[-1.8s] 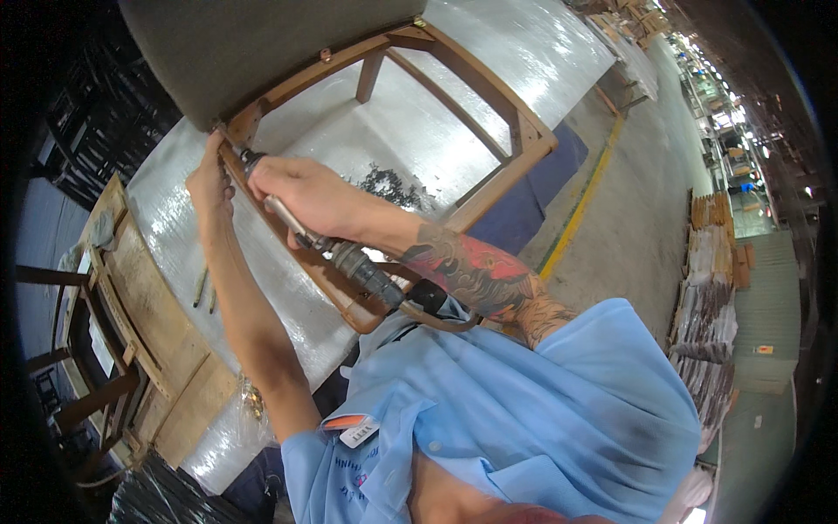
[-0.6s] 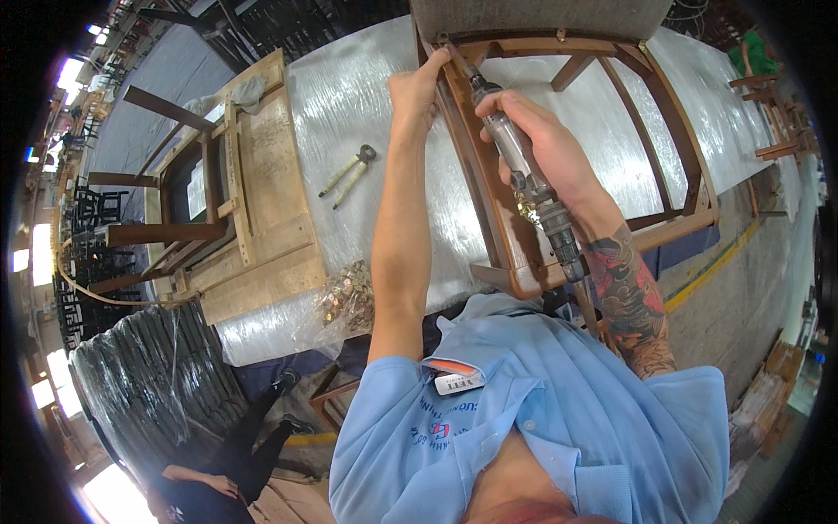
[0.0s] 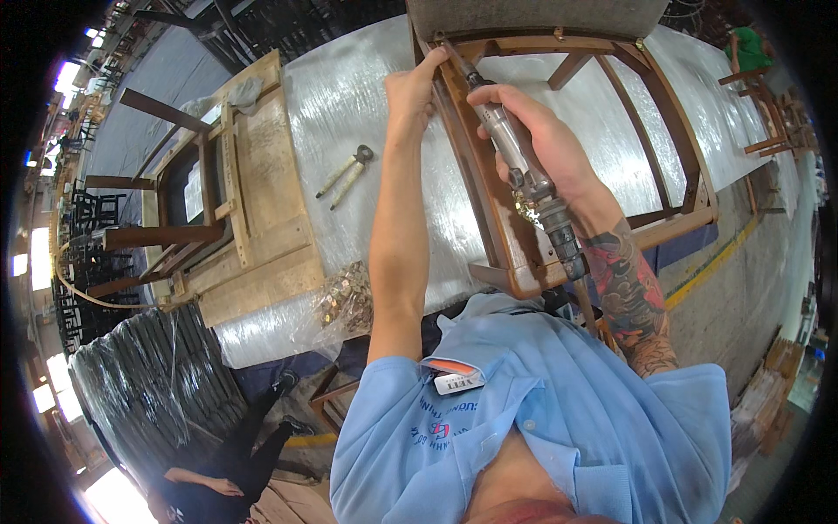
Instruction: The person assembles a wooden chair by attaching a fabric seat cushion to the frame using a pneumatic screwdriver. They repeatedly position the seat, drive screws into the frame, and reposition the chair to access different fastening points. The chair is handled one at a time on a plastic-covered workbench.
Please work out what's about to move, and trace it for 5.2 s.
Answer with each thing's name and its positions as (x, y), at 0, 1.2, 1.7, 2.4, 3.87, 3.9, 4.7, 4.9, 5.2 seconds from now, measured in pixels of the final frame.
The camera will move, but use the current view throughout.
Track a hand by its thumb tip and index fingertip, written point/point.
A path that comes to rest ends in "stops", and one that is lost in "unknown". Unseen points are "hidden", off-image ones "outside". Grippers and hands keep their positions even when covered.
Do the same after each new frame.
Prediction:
grey pneumatic screwdriver: (519, 157) (515, 158) (516, 156) (515, 156) (646, 186) (638, 180) (717, 213) (718, 220) (721, 223)
handful of black screws: hidden hidden hidden hidden hidden hidden (599, 89) (619, 95) (632, 100)
left hand: (442, 52)/(438, 76) (438, 52)/(437, 75) (437, 52)/(435, 75) (433, 48)/(440, 66) (351, 163)/(353, 158) (355, 163)/(356, 158) (605, 46)/(600, 51) (630, 56)/(624, 60) (646, 64)/(643, 71)
right hand: (507, 93)/(471, 101) (498, 92)/(469, 101) (500, 90)/(481, 115) (492, 86)/(487, 123) (642, 146)/(634, 164) (639, 142)/(630, 160) (722, 191)/(712, 208) (722, 197)/(713, 214) (728, 201)/(715, 214)

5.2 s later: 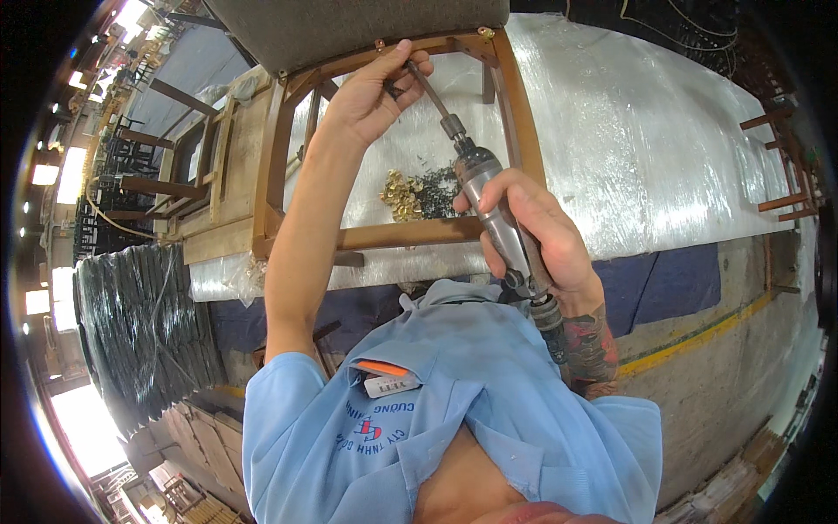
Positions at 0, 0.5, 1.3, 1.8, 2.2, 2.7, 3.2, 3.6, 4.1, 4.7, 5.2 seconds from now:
grey pneumatic screwdriver: (501, 220) (544, 208) (540, 213) (545, 220) (569, 211) (566, 158) (548, 143) (542, 131) (531, 125) (525, 114) (527, 113)
handful of black screws: (393, 89) (443, 74) hidden hidden hidden hidden hidden hidden hidden hidden (425, 94)
left hand: (403, 44)/(415, 52) (447, 36)/(458, 44) (471, 34)/(459, 35) (480, 36)/(459, 36) (468, 32)/(471, 49) (510, 43)/(484, 62) (507, 42)/(491, 57) (505, 43)/(489, 64) (506, 45)/(488, 68) (504, 37)/(492, 62) (434, 78)/(441, 81)
right hand: (516, 184)/(486, 206) (563, 169)/(531, 183) (541, 162)/(517, 175) (540, 168)/(516, 180) (587, 160)/(564, 178) (583, 116)/(565, 131) (559, 97)/(542, 113) (549, 82)/(536, 98) (537, 75)/(527, 93) (529, 60)/(516, 78) (528, 61)/(514, 77)

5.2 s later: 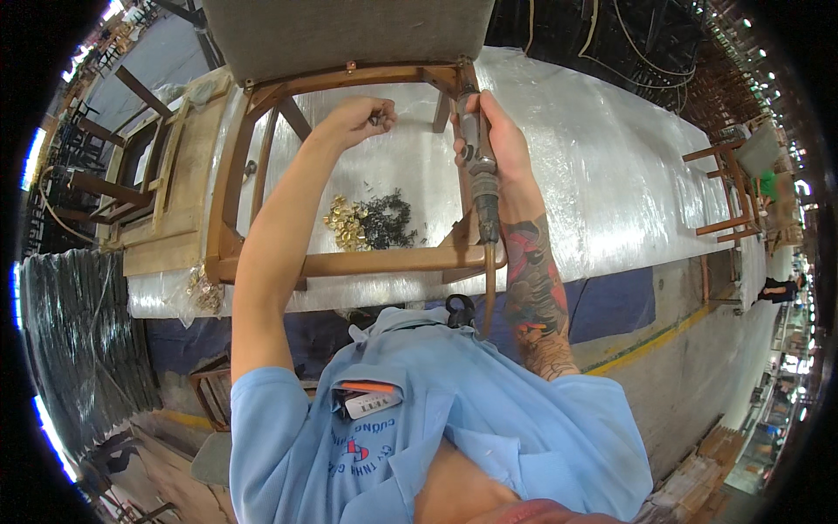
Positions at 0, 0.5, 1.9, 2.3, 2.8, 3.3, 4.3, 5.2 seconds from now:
grey pneumatic screwdriver: (478, 147) (431, 211) (372, 242) (367, 243) (354, 229) (374, 200) (357, 162) (369, 153)
handful of black screws: (376, 119) (367, 102) (352, 102) (355, 105) (350, 92) hidden hidden hidden
left hand: (387, 104)/(393, 107) (375, 69)/(385, 78) (367, 75)/(376, 86) (364, 72)/(375, 81) (356, 58)/(377, 65) (381, 89)/(386, 113) (382, 70)/(378, 92) (389, 67)/(385, 90)
right hand: (487, 96)/(470, 111) (427, 159)/(413, 185) (368, 189)/(355, 217) (360, 194)/(351, 220) (349, 172)/(335, 198) (380, 145)/(367, 167) (354, 112)/(346, 136) (374, 93)/(360, 121)

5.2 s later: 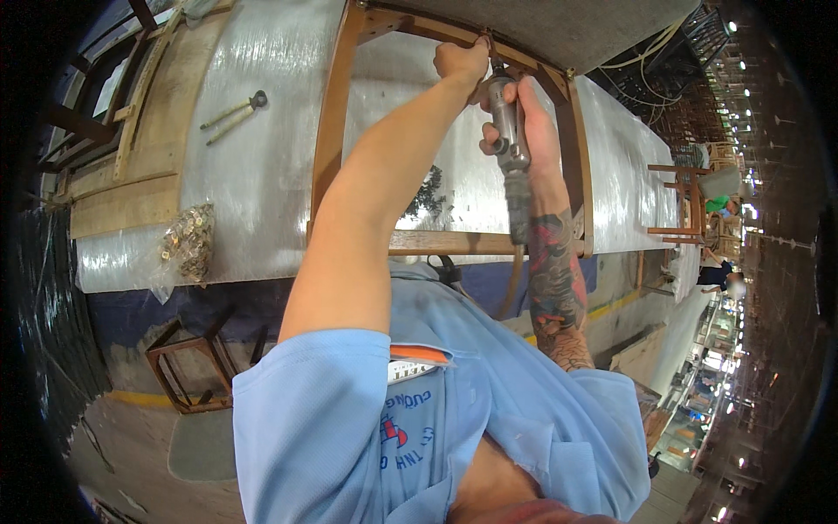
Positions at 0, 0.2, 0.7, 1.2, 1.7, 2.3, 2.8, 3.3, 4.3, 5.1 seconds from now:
grey pneumatic screwdriver: (508, 131) (512, 118) (491, 110) (505, 192) (500, 207) (506, 213) (506, 214) (509, 215) (589, 198) (684, 206)
handful of black screws: hidden hidden hidden hidden (446, 64) (460, 65) (453, 61) (475, 67) hidden hidden
left hand: (487, 40)/(465, 56) (486, 38)/(467, 57) (481, 40)/(469, 48) (461, 42)/(461, 48) (471, 38)/(474, 52) (481, 41)/(487, 56) (478, 38)/(479, 52) (495, 34)/(499, 57) (588, 137)/(570, 169) (636, 154)/(623, 193)
right hand: (530, 80)/(510, 99) (529, 71)/(505, 77) (514, 71)/(488, 64) (523, 138)/(488, 136) (515, 157)/(480, 154) (521, 160)/(486, 159) (522, 160)/(487, 151) (529, 166)/(496, 154) (603, 205)/(606, 150) (694, 225)/(721, 203)

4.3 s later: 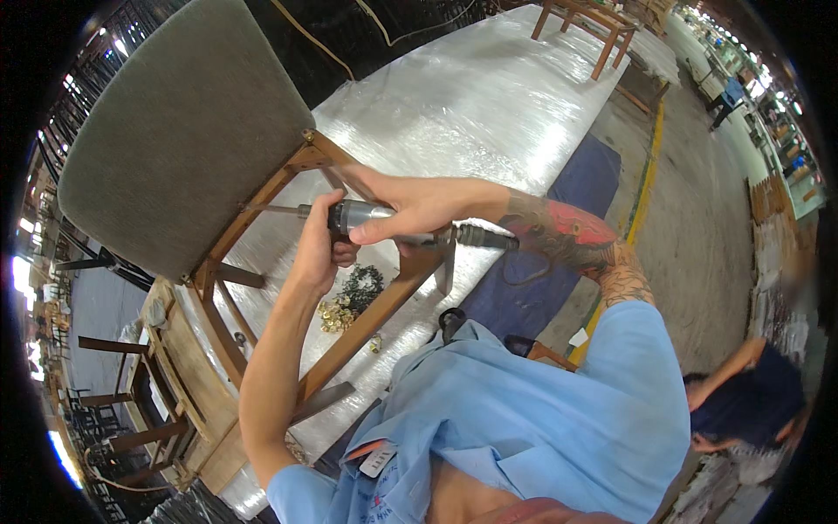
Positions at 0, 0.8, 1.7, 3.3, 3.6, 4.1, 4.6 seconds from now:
grey pneumatic screwdriver: (386, 223) (420, 118) (348, 67) hidden (278, 65) (257, 90) (246, 118)
left hand: (332, 187)/(353, 224) (354, 150)/(394, 183) (360, 210)/(362, 215) (322, 207)/(331, 205) (280, 186)/(297, 187) (237, 196)/(257, 197) (214, 210)/(234, 208)
right hand: (365, 241)/(351, 175) (450, 111)/(437, 45) (313, 91)/(314, 60) unknown

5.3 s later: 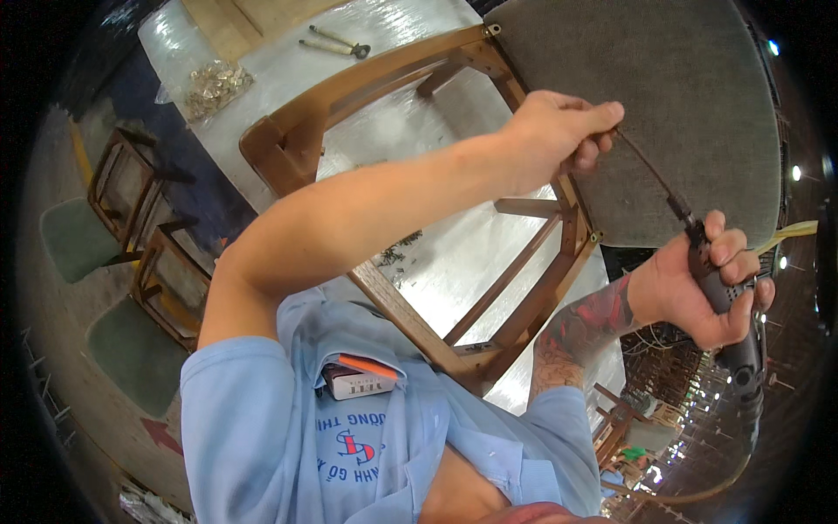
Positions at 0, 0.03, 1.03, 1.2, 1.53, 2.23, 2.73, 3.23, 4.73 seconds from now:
grey pneumatic screwdriver: (727, 308) (726, 304) (629, 40) (617, 40) (606, 33) (609, 16) (661, 86) (684, 154) (672, 169)
left hand: (620, 112)/(607, 134) (619, 106)/(607, 130) (539, 178)/(527, 165) (539, 187)/(527, 180) (529, 220)/(514, 209) (529, 208)/(524, 211) (504, 82)/(507, 87) (517, 56)/(517, 67) (507, 42)/(506, 54)
right hand: (747, 302)/(769, 287) (748, 295)/(769, 280) (571, 6)/(564, 2) (562, 9)/(553, 8) outside/(563, 6) outside (632, 67)/(642, 78) (669, 132)/(678, 139) (668, 141)/(673, 149)

